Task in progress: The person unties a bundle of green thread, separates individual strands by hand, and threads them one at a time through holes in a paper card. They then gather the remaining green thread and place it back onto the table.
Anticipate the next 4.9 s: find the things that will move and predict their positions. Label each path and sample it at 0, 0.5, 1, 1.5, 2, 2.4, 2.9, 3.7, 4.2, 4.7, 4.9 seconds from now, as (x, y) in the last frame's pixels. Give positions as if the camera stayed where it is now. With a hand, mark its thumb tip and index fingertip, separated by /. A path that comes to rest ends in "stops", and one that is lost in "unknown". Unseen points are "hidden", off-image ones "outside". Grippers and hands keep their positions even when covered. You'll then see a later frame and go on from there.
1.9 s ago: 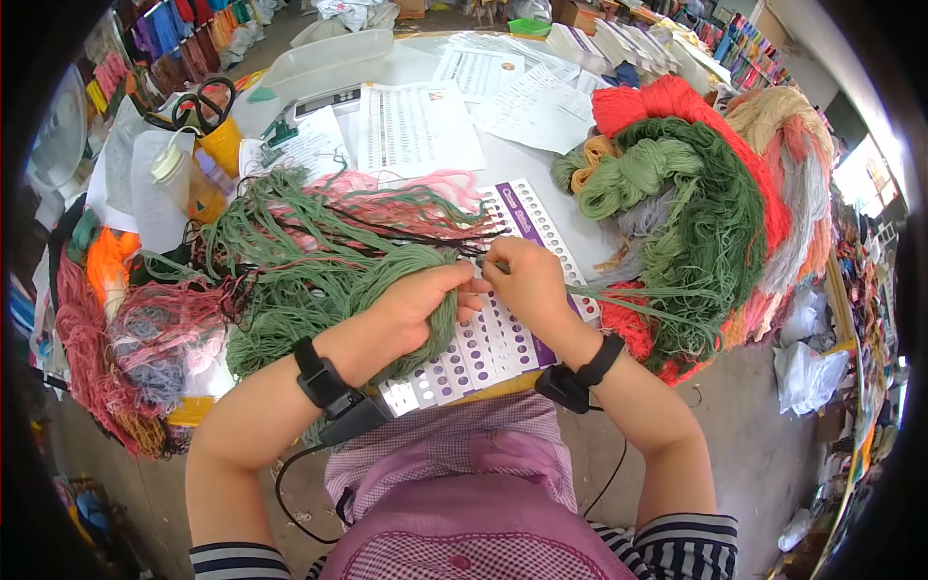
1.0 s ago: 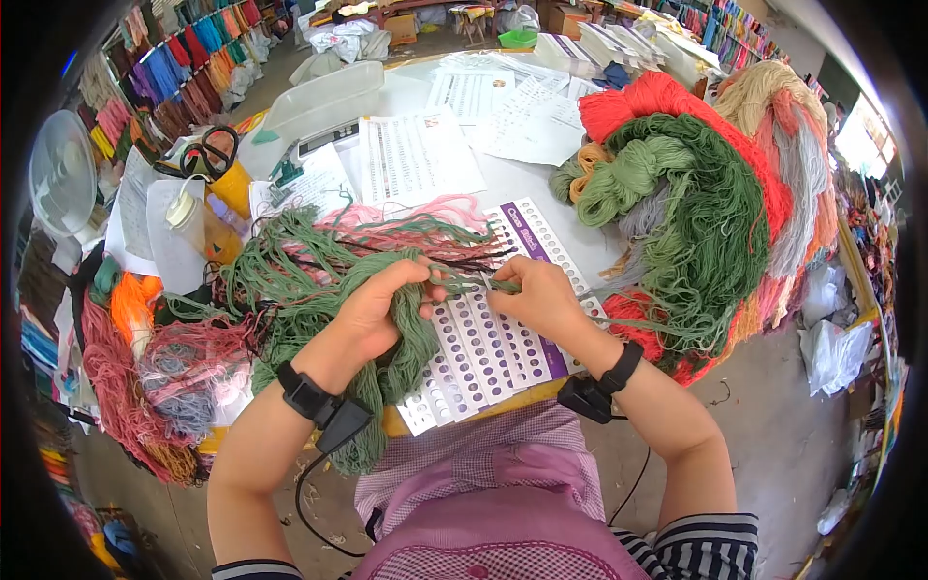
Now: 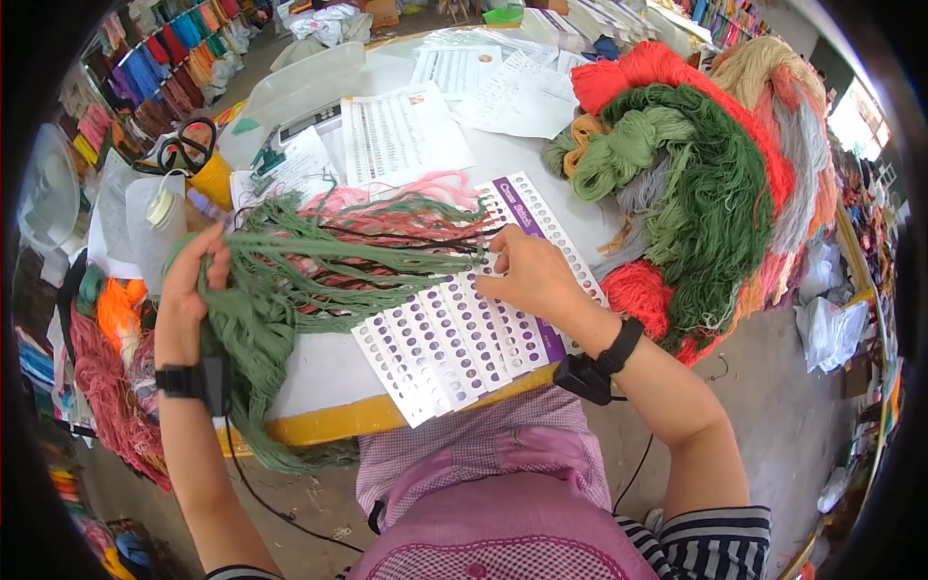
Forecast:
green thread bundle: (246, 326) (237, 320) (267, 320) (274, 325) (278, 326) (277, 326) (308, 352) (294, 380) (304, 340) (270, 356) (274, 339)
purple and white punched thread cards: (493, 316) (474, 322) (436, 388) stops
green thread strand: (370, 254) (346, 259) hidden hidden hidden hidden hidden hidden hidden hidden hidden
green thread strand: hidden hidden hidden hidden hidden (381, 302) (383, 300) (525, 325) (425, 326) (585, 307) (644, 273)
left hand: (217, 228)/(214, 247) (191, 215)/(210, 207) (330, 288)/(386, 264) (349, 304)/(394, 275) (347, 303)/(376, 277) (335, 285)/(380, 265) (268, 262)/(292, 266) (264, 276)/(295, 295) (370, 296)/(417, 289) (177, 265)/(184, 276) (159, 276)/(163, 284)
right hand: (486, 284)/(503, 252) (479, 288)/(493, 254) (395, 298)/(380, 302) (396, 317)/(388, 314) (400, 314)/(392, 303) (419, 283)/(404, 291) (483, 257)/(472, 277) (579, 328)/(547, 318) (419, 356)/(405, 336) (695, 271)/(697, 281) (781, 271)/(780, 282)

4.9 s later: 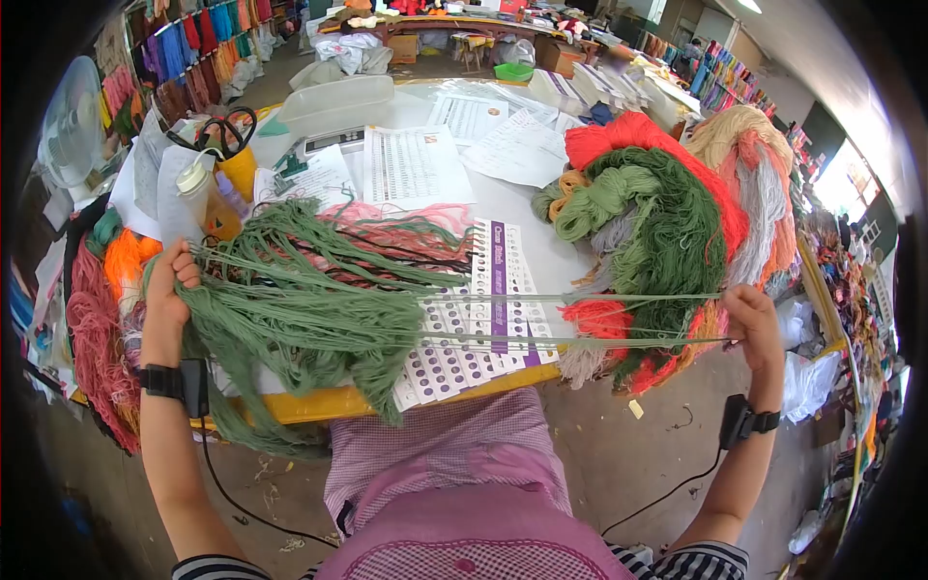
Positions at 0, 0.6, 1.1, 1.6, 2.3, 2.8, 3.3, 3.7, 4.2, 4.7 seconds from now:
green thread bundle: (276, 322) (280, 304) (359, 289) (379, 279) (399, 278) (404, 271) (399, 268) (416, 299) (338, 323) (274, 312)
purple and white punched thread cards: (481, 312) (481, 312) (486, 308) (500, 298) (497, 316) (499, 313) (497, 311) (494, 315) (489, 320) (479, 317)
green thread strand: (609, 299) (701, 315) (623, 347) (619, 351) (493, 268) (507, 276) (501, 271) (493, 273) (427, 265) (373, 262)
left hand: (181, 236)/(184, 245) (292, 165)/(312, 159) (464, 278)/(467, 294) (477, 281)/(482, 288) (482, 274)/(484, 283) (486, 265)/(489, 278) (479, 263)/(480, 272) (461, 240)/(479, 251) (357, 223)/(342, 246) (239, 200)/(253, 200)
right hand: (728, 295)/(728, 305) (707, 272)/(705, 272) (512, 367)/(508, 336) (508, 355)/(513, 325) (498, 266)/(499, 274) (501, 286)/(506, 278) (499, 282)/(504, 271) (490, 295)/(504, 269) stops

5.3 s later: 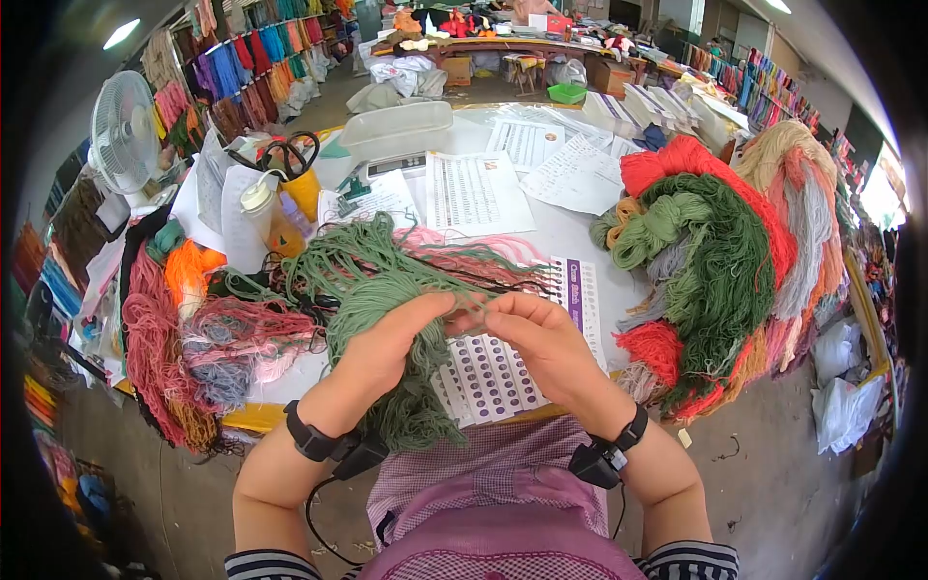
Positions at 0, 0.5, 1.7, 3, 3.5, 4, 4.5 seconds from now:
green thread bundle: (380, 307) (386, 312) (392, 320) (265, 305) (466, 289) (471, 293) (463, 293)
purple and white punched thread cards: (522, 362) (522, 362) (522, 362) (522, 362) (559, 340) stops
green thread strand: hidden (478, 301) (497, 299) (854, 322) (677, 337) (673, 337) (669, 335)
left hand: (444, 297)/(474, 296) (459, 290)/(487, 299) (462, 302)/(483, 298) (209, 168)/(233, 161) (553, 286)/(552, 297) (559, 292)/(559, 302) (540, 288)/(544, 295)
right hand: (492, 315)/(478, 319) (478, 323)/(467, 312) (489, 323)/(478, 315) (869, 298)/(864, 292) (576, 299)/(577, 296) (565, 312)/(573, 303) (578, 306)/(586, 293)

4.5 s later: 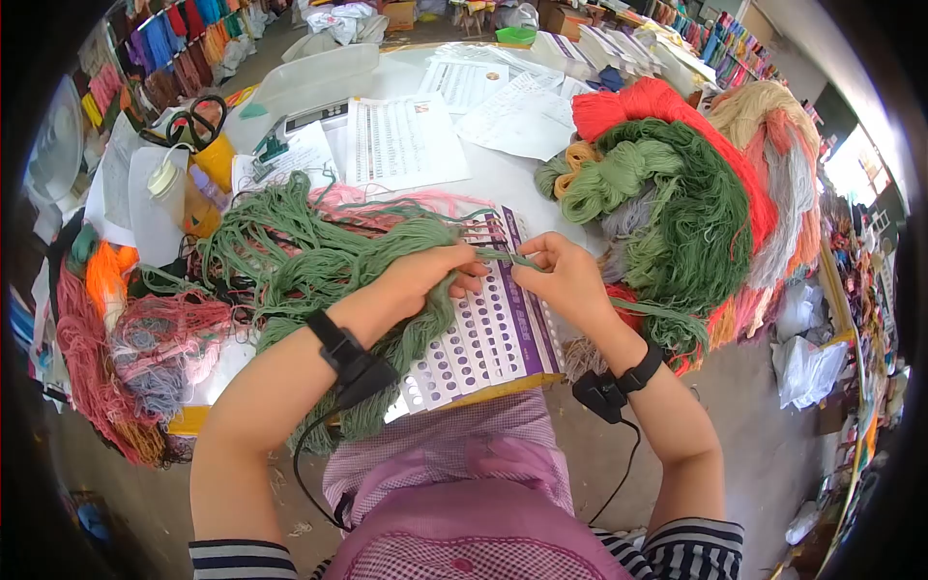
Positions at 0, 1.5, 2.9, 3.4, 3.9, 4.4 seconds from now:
green thread bundle: (384, 261) (296, 337) (206, 546) (153, 509) (210, 426) (162, 451)
purple and white punched thread cards: (500, 316) (487, 313) (441, 337) stops
green thread strand: (631, 306) (414, 260) hidden hidden hidden hidden
left hand: (475, 250)/(480, 258) (315, 221)/(299, 251) (182, 462)/(214, 464) (107, 534)/(113, 426) (191, 425)/(176, 425) (80, 420)/(87, 417)
right hand: (521, 271)/(531, 254) (503, 286)/(523, 258) (197, 569)/(207, 549) (222, 516)/(212, 516) (185, 439)/(203, 421) (236, 490)/(254, 474)

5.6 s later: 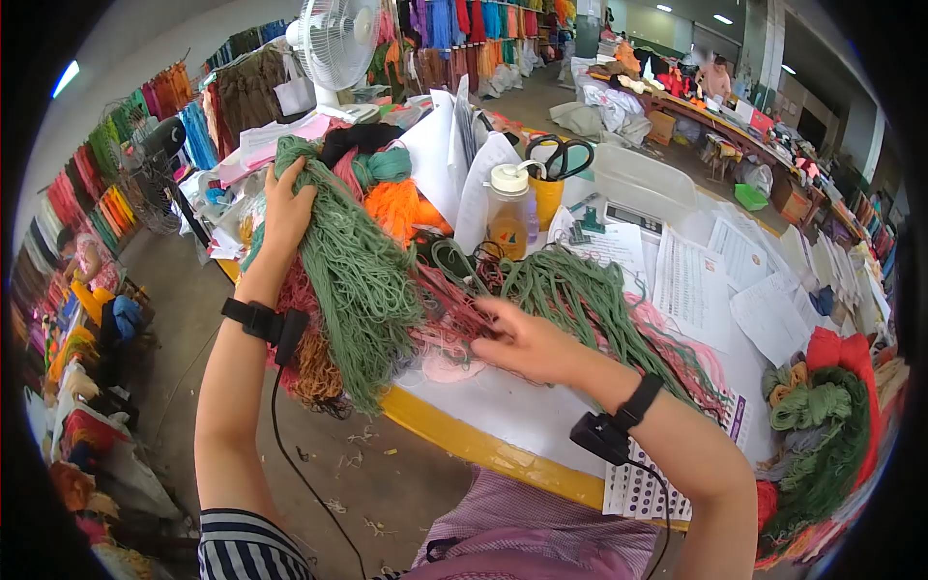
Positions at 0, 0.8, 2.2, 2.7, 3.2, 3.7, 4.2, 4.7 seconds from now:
green thread bundle: (348, 268) (330, 251) (353, 253) stops
purple and white punched thread cards: (667, 471) (667, 471) (694, 456) (688, 462) stops
left hand: (307, 188)/(300, 157) (323, 142)/(310, 138) (544, 301)/(542, 281) (611, 433)/(628, 420) (581, 446)/(599, 425) stops
right hand: (485, 334)/(488, 294) (679, 461)/(681, 434) (645, 508)/(651, 469) (682, 526)/(705, 475) (715, 522)/(730, 486) (763, 497)/(768, 481) stops

